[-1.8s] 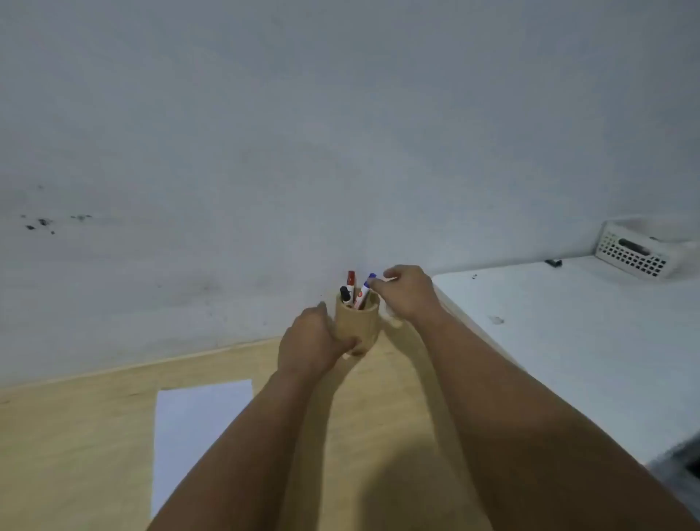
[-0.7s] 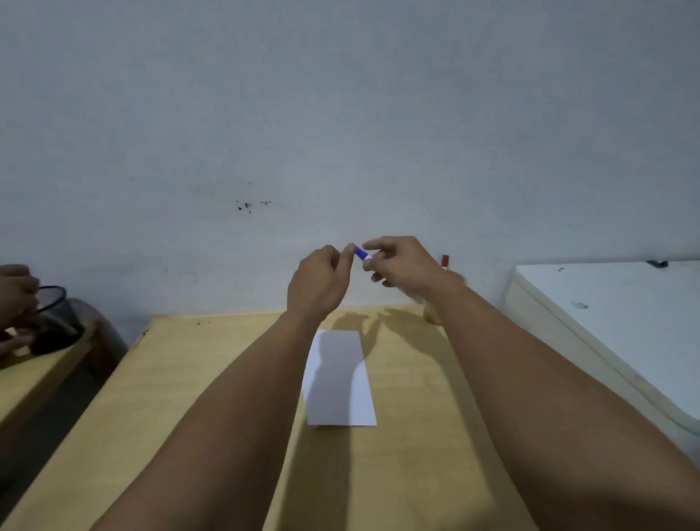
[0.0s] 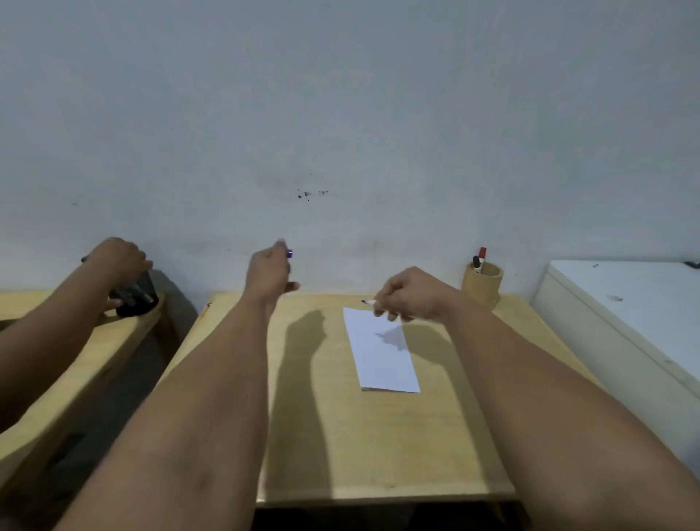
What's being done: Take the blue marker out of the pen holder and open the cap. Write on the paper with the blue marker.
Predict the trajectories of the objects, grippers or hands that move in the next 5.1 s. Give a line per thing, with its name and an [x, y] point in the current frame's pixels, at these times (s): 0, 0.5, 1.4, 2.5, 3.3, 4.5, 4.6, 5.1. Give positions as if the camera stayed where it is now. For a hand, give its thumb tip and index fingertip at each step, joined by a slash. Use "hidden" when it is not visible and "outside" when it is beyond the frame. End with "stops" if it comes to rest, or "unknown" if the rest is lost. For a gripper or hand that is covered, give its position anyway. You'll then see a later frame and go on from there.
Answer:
white marker with blue tip: [394, 304] [423, 297] [420, 283] [367, 301] [363, 302] [383, 269] [377, 264] [371, 314]
blue marker cap: [289, 253] hidden hidden [325, 327] [325, 327] [325, 327] [325, 327] [335, 302]
left hand: [285, 239]/[294, 263] [334, 316]/[319, 324] [375, 343]/[362, 326] [368, 383]/[349, 345] [368, 380]/[340, 345] [350, 345]/[335, 336] [334, 328]/[325, 304] [328, 297]/[337, 307]
right hand: [378, 304]/[380, 307] [414, 281]/[404, 278] [400, 274]/[389, 280] [353, 304]/[353, 312] [346, 306]/[348, 318] [361, 269]/[364, 269] [376, 271]/[369, 260] [357, 313]/[359, 304]

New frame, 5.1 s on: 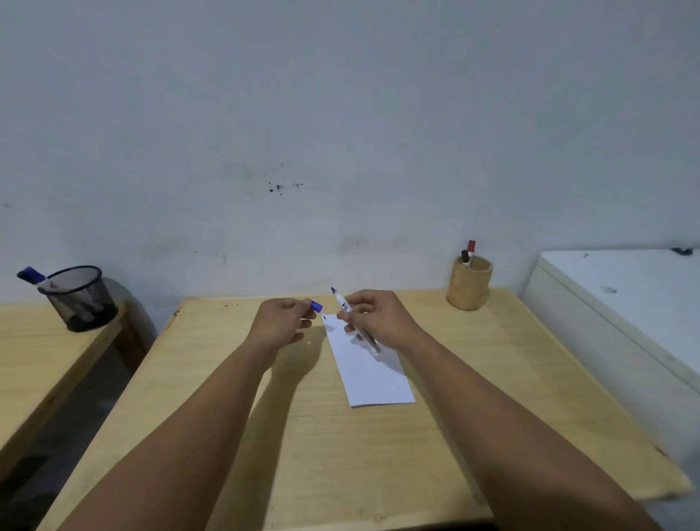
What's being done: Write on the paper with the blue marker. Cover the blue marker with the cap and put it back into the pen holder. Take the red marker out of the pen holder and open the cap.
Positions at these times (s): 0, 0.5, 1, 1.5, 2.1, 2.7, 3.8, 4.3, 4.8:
white marker with blue tip: [355, 319] [359, 306] [418, 296] [507, 232] [469, 263] stops
blue marker cap: [315, 307] [331, 286] [401, 274] [523, 201] [464, 250] [464, 257] stops
white marker with red tip: [470, 257] [470, 257] [470, 257] [470, 257] [470, 257] [471, 250] [349, 302] [415, 291] [403, 277]
red marker cap: [471, 246] [471, 246] [471, 246] [471, 246] [471, 246] [472, 235] hidden [296, 312] [304, 325]
left hand: [307, 302]/[317, 312] [320, 280]/[330, 290] [396, 273]/[398, 284] [487, 290]/[447, 261] [485, 290]/[469, 264] [486, 288]/[466, 267] [306, 249]/[298, 278] [301, 313]/[285, 318] [310, 325]/[294, 325]
right hand: [340, 318]/[342, 308] [359, 315]/[353, 309] [405, 300]/[407, 294] [506, 220]/[512, 221] [470, 248]/[474, 261] [468, 241]/[467, 244] [341, 301]/[342, 307] [409, 276]/[394, 269] [383, 282]/[378, 274]

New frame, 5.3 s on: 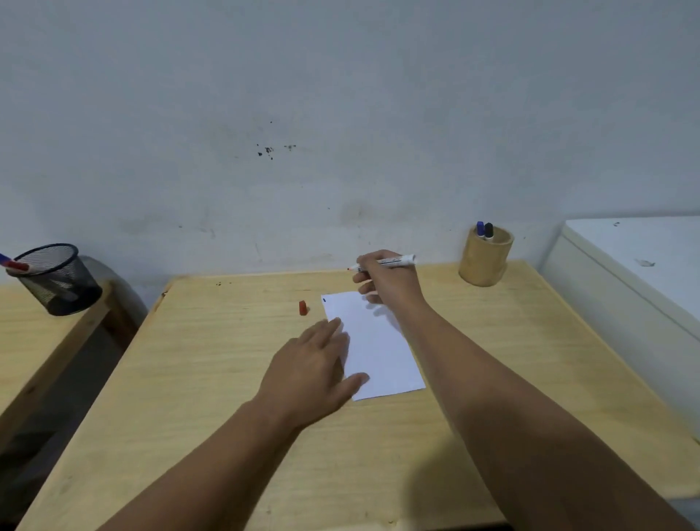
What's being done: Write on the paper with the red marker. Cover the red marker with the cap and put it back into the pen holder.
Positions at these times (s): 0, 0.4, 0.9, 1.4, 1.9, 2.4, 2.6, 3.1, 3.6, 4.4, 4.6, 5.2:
white marker with blue tip: [480, 237] [480, 237] [480, 237] [480, 237] [480, 237] [480, 237] [480, 237] [480, 237] [480, 237] [480, 237] [480, 237] [501, 201]
blue marker cap: [480, 228] [480, 228] [480, 228] [480, 228] [480, 228] [480, 228] [480, 228] [480, 228] [480, 228] [480, 228] [480, 228] [511, 171]
white marker with red tip: [386, 263] [356, 278] [356, 282] [354, 282] [355, 280] [359, 261] [356, 265] [377, 282] [414, 269] [519, 202] [496, 230] [482, 223]
red marker cap: [303, 308] [303, 308] [303, 308] [303, 308] [303, 308] [303, 308] [314, 294] [348, 256] [392, 256] [537, 170] [493, 210] [478, 216]
left hand: [364, 374]/[344, 342] [362, 372]/[336, 329] [370, 384]/[315, 326] [370, 383]/[317, 326] [370, 383]/[316, 326] [304, 313]/[298, 287] [300, 306]/[302, 303] [341, 251]/[345, 250] [388, 250]/[394, 250] [494, 262]/[459, 238] [505, 265]/[476, 237] [502, 263]/[469, 236]
right hand: [361, 260]/[358, 269] [330, 270]/[336, 293] [337, 285]/[341, 299] [333, 286]/[336, 300] [335, 286]/[341, 302] [338, 265]/[338, 255] [372, 251]/[357, 242] [376, 288]/[368, 279] [412, 274]/[405, 266] [524, 186]/[528, 185] [499, 207]/[502, 193] [501, 171]/[501, 183]

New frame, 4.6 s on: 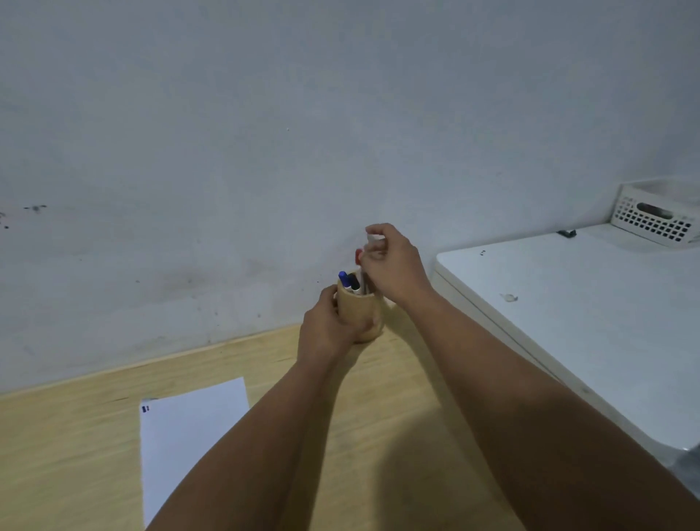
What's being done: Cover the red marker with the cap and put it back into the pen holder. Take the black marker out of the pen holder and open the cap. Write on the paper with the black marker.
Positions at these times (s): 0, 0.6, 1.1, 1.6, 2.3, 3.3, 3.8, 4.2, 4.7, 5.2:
white marker with blue tip: [350, 289] [355, 251] [279, 341] [127, 414] [223, 350] [185, 367] [188, 378] [187, 376] [184, 377] [183, 358]
blue marker cap: [343, 278] [360, 216] [224, 306] [7, 399] [83, 454] stops
white marker with red tip: [362, 280] [347, 278] stops
red marker cap: [358, 256] [342, 266] stops
left hand: [378, 320]/[346, 288] [372, 319]/[337, 288] [186, 288]/[200, 340] outside [80, 450]/[59, 471] outside/[146, 477] outside/[117, 480] outside/[116, 480] outside/[115, 483] [66, 499]/[48, 445]
right hand: [362, 254]/[363, 237] [350, 216]/[353, 230] [236, 340]/[234, 322] [76, 422]/[83, 425] [220, 343]/[189, 317] [142, 370]/[158, 396] [154, 396]/[156, 411] [155, 397]/[167, 413] [154, 398]/[162, 417] [123, 377]/[148, 383]

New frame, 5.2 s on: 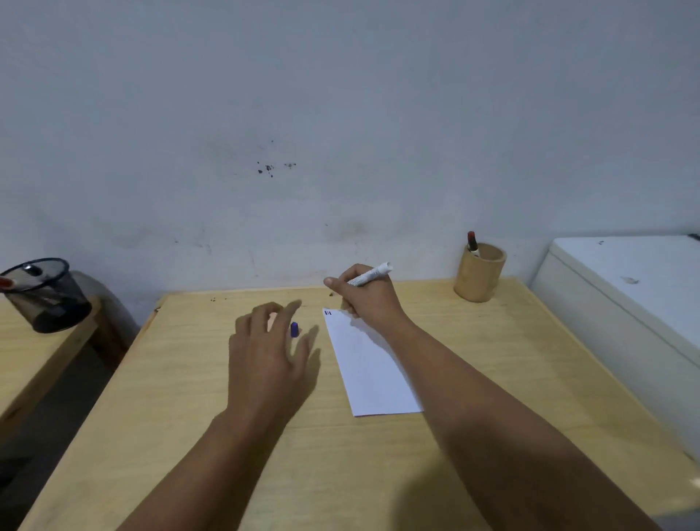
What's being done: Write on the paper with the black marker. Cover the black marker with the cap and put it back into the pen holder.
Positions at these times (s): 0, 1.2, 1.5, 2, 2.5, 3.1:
white marker with blue tip: [365, 277] [361, 304] [373, 301] [380, 286] [493, 234] [485, 253]
blue marker cap: [294, 328] [327, 283] [343, 281] [362, 274] [492, 197] [486, 237]
left hand: [311, 340]/[298, 309] [319, 277]/[324, 276] [335, 274]/[339, 273] [360, 269]/[357, 272] [433, 267]/[420, 254] [487, 278]/[478, 258]
right hand: [329, 282]/[340, 290] [361, 309]/[351, 298] [372, 303]/[364, 294] [377, 290]/[372, 283] [486, 219]/[491, 211] [488, 244]/[495, 229]

